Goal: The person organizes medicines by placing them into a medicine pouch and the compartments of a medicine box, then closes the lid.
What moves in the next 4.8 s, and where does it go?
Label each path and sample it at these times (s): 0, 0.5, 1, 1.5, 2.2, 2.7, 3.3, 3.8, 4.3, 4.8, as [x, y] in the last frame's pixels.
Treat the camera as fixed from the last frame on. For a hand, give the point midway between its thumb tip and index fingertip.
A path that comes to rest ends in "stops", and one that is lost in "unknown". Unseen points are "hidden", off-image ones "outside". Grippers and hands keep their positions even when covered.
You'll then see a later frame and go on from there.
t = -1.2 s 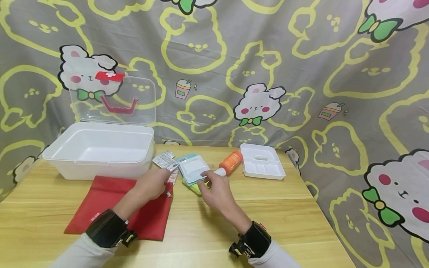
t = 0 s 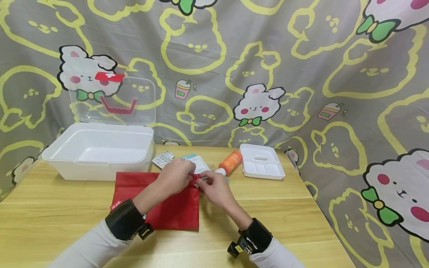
red zippered pouch: [157, 200] [163, 198] [166, 195] [167, 195] [167, 195] [168, 195] [170, 195] [176, 195] [185, 192] [196, 186]
left hand: [192, 179] [195, 170] [202, 178] [203, 180] [204, 180] [202, 183] [198, 184] [190, 184] [174, 182] [154, 177]
right hand: [196, 181] [200, 176] [203, 173] [203, 172] [204, 173] [204, 174] [207, 174] [212, 173] [223, 170] [235, 168]

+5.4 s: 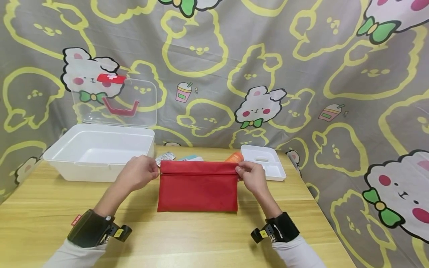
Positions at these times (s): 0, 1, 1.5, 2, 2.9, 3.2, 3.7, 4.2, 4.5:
red zippered pouch: [198, 187] [200, 188] [199, 188] [194, 191] [179, 189] [167, 179] [148, 180] [161, 186] [164, 186]
left hand: [155, 175] [191, 159] [197, 165] [191, 167] [180, 167] [164, 160] [150, 161] [160, 168] [166, 168]
right hand: [237, 168] [235, 169] [233, 169] [229, 167] [221, 168] [220, 169] [218, 170] [194, 178] [182, 176]

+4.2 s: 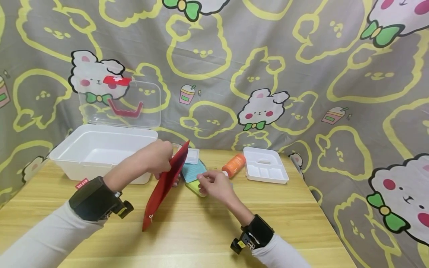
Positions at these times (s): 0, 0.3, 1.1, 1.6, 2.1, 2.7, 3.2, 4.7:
red zippered pouch: [164, 186] [167, 187] [160, 195] [155, 199] stops
left hand: [163, 169] [169, 169] [163, 173] [165, 180] [165, 177] [160, 178] stops
right hand: [197, 179] [185, 177] [169, 181] [167, 187] stops

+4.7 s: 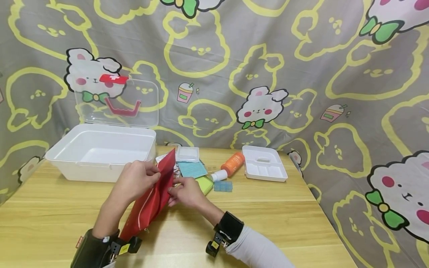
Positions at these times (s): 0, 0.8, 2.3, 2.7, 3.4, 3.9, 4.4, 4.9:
blister pack of orange capsules: [176, 173] [176, 173] [176, 173] [176, 173] [176, 173] [176, 173] [171, 180] [171, 184]
right hand: [166, 188] [165, 188] [167, 188] [177, 176] [188, 168] [171, 178] [170, 188] [174, 193]

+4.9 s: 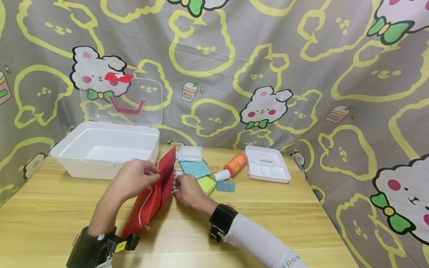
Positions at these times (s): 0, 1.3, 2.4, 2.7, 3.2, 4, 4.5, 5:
right hand: [177, 192] [181, 195] [180, 194] [179, 190] [183, 181] [183, 184] [182, 183] [184, 179]

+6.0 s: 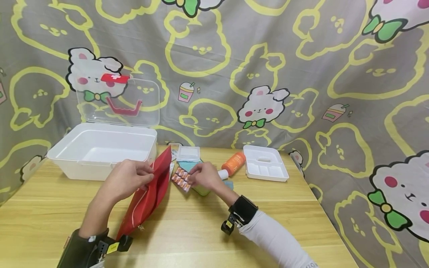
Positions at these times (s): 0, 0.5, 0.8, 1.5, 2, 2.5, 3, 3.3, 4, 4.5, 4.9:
blister pack of orange capsules: [182, 179] [185, 169] [181, 173] [168, 181] [164, 182] [162, 182] [160, 183] [159, 182] [159, 182] [154, 192] hidden
right hand: [188, 178] [193, 167] [190, 169] [173, 175] [168, 177] [166, 177] stops

